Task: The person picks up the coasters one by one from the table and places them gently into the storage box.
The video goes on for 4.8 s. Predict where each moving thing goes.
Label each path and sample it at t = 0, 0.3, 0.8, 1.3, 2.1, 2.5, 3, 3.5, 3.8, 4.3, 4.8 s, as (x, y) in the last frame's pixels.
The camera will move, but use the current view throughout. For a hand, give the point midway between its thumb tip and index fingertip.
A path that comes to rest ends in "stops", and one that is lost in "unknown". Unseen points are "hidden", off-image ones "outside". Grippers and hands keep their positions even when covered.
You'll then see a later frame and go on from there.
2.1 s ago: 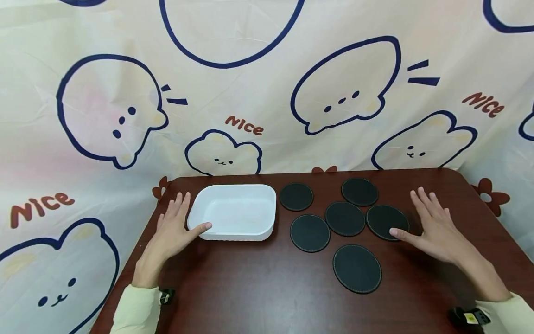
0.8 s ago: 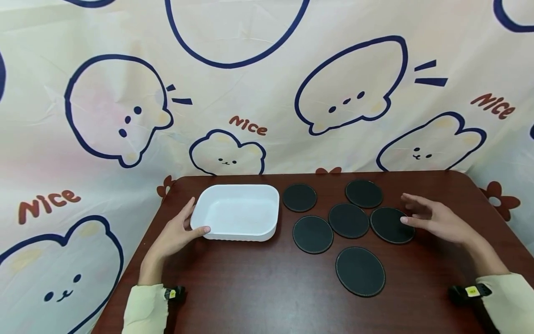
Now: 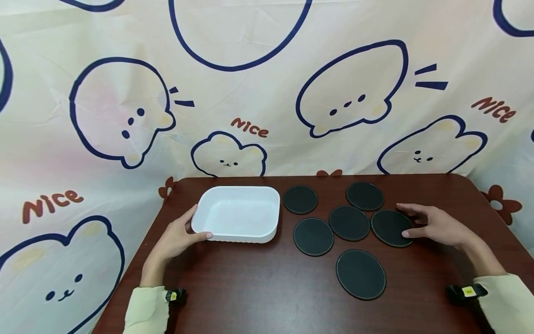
round black coaster: (393, 228) (393, 228) (392, 228) (393, 229) (399, 228) (399, 227) (396, 221) (393, 217) (391, 215) (386, 214) (382, 215)
right hand: (393, 218) (392, 221) (390, 217) (388, 220) (398, 218) (401, 213) (401, 210) (401, 207) (400, 206) (396, 206) (391, 206)

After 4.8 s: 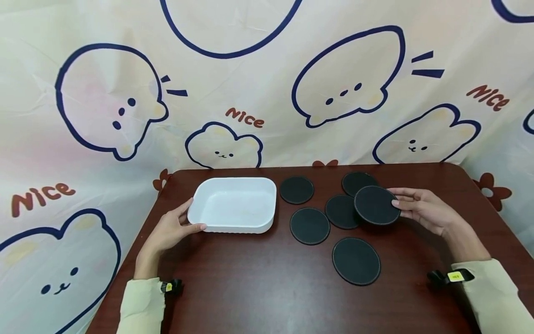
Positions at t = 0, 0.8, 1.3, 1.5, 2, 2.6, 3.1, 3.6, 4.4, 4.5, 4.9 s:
round black coaster: (377, 205) (333, 199) (307, 193) (296, 194) (271, 196) (252, 197) (251, 200) (251, 203) (250, 209) stops
right hand: (386, 196) (340, 189) (315, 185) (304, 185) (280, 187) (262, 187) (257, 189) (254, 190) (266, 189) (269, 190) (288, 191)

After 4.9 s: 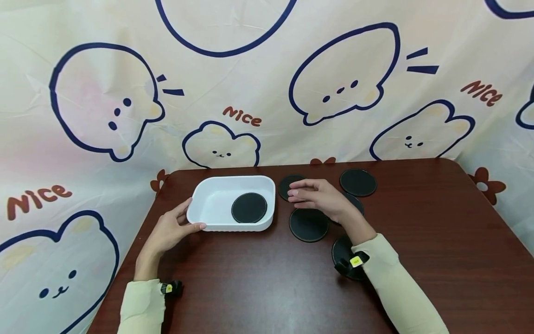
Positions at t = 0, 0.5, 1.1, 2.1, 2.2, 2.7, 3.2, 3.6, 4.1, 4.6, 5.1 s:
round black coaster: (355, 257) (355, 257) (355, 257) (355, 257) (355, 257) (355, 258) (360, 255) (362, 249) (362, 246) (359, 232) (353, 217)
right hand: (286, 189) (312, 194) (338, 204) (354, 228) (353, 232) (348, 249) (352, 244) (358, 238) (360, 232) (363, 219) (360, 208)

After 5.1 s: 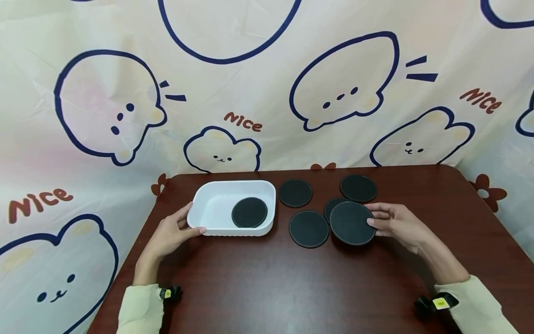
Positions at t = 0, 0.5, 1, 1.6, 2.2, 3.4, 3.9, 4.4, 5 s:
round black coaster: (353, 223) (341, 213) (322, 206) (294, 200) (269, 198) (249, 201) (250, 203) (255, 212) (255, 212)
right hand: (360, 213) (349, 204) (331, 196) (304, 192) (279, 190) (258, 192) (257, 193) (260, 191) (273, 192)

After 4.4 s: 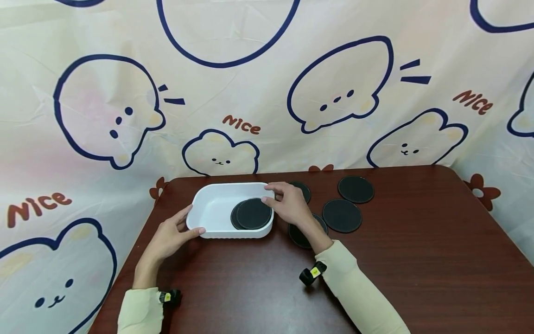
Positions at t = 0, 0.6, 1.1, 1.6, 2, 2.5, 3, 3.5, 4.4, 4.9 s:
round black coaster: (355, 189) (355, 189) (355, 189) (355, 189) (355, 189) (355, 189) (355, 189) (355, 189) (360, 190) (368, 190)
right hand: (259, 193) (271, 194) (288, 190) (319, 185) (343, 181) (365, 181) (367, 177) (360, 173) (356, 181) (369, 180)

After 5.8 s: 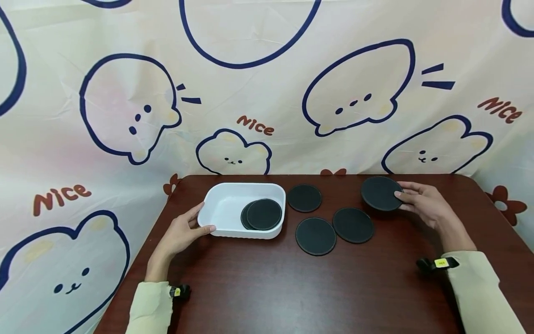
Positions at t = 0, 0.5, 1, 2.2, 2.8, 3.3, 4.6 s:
round black coaster: (383, 194) (379, 196) (370, 201) (337, 199) (312, 201) (289, 201) (262, 204)
right hand: (388, 187) (386, 190) (377, 193) (343, 191) (319, 192) (297, 192) (269, 194)

